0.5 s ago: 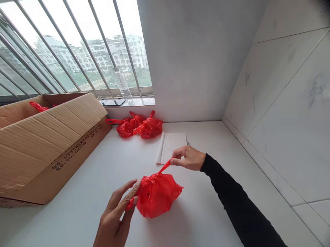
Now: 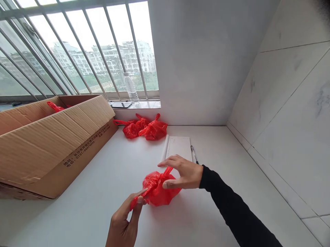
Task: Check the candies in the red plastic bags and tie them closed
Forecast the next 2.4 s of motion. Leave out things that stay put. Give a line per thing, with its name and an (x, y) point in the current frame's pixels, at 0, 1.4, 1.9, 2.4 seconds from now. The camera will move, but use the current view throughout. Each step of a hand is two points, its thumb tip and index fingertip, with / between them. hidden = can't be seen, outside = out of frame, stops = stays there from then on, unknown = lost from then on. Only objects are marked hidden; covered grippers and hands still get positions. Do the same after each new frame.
knotted red plastic bag: (160, 189) outside (137, 134) (138, 127)
left hand: (142, 202)/(148, 194) outside unknown
right hand: (166, 188)/(160, 167) (122, 239)/(137, 246) (140, 128)/(145, 122) (132, 146)/(136, 143)

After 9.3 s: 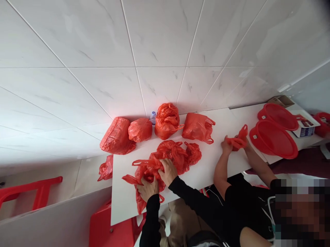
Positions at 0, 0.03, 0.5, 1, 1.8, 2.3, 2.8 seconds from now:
bunch of red plastic bags: (147, 180) (148, 180) (151, 177) (146, 181) (139, 187) stops
right hand: (161, 168)/(159, 159) (161, 169)/(159, 160) (170, 169)/(168, 160) unknown

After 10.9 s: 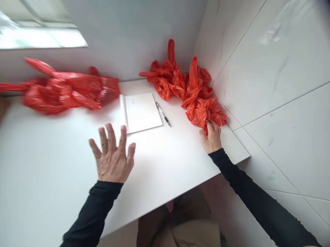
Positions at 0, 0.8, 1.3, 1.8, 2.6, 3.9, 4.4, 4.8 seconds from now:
bunch of red plastic bags: (200, 96) (194, 88) stops
red plastic bag with long handles: hidden hidden (206, 133) (229, 114) (217, 122) (207, 132) stops
untied red plastic candy bag: hidden hidden (192, 138) (206, 132) (190, 131) (118, 139) (129, 135) (125, 138)
left hand: (133, 145)/(122, 126) (83, 226)/(73, 212) (89, 204)/(88, 191) (189, 142)/(190, 127) (178, 141)/(184, 130) (102, 146)/(98, 128) (122, 143)/(110, 126) (110, 141)/(108, 131)
right hand: (201, 130)/(203, 120) (219, 141)/(216, 137) (226, 136)/(217, 133) (256, 108)/(244, 106) (236, 106)/(231, 105) (134, 133)/(133, 124) (155, 118)/(154, 124) (151, 122)/(154, 123)

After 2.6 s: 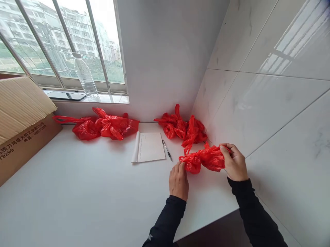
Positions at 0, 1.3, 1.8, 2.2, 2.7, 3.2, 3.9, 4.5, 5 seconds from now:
red plastic bag with long handles: (212, 158) (206, 167) stops
untied red plastic candy bag: (192, 163) (141, 160) (148, 159) (145, 160) (150, 163) (150, 165) (152, 162) (151, 166) (155, 169)
left hand: (182, 171)/(187, 162) (132, 162)/(130, 150) (143, 163)/(136, 151) (137, 160)/(135, 154) (133, 157)/(135, 158) (140, 163)/(137, 158) (144, 161)/(143, 157) (137, 159)/(139, 160) (149, 165)/(145, 162)
right hand: (221, 146)/(220, 146) (152, 157)/(152, 151) (167, 149)/(165, 154) (164, 151)/(165, 153) (174, 147)/(172, 150) (169, 150)/(169, 154) (170, 148)/(161, 151) (168, 148)/(160, 150) (161, 155)/(156, 158)

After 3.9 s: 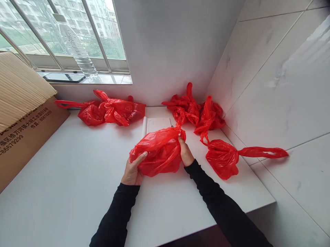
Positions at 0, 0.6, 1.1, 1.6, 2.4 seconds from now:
untied red plastic candy bag: (158, 152) (157, 156) (161, 161) (157, 161) (145, 166)
left hand: (148, 151)/(148, 145) (141, 149)/(143, 148) (155, 156)/(151, 152) (135, 159)/(125, 152) (128, 156)/(130, 151)
right hand: (180, 136)/(169, 139) (177, 137)/(167, 138) (169, 146)/(163, 148) (186, 144)/(191, 138) (156, 166)/(155, 171)

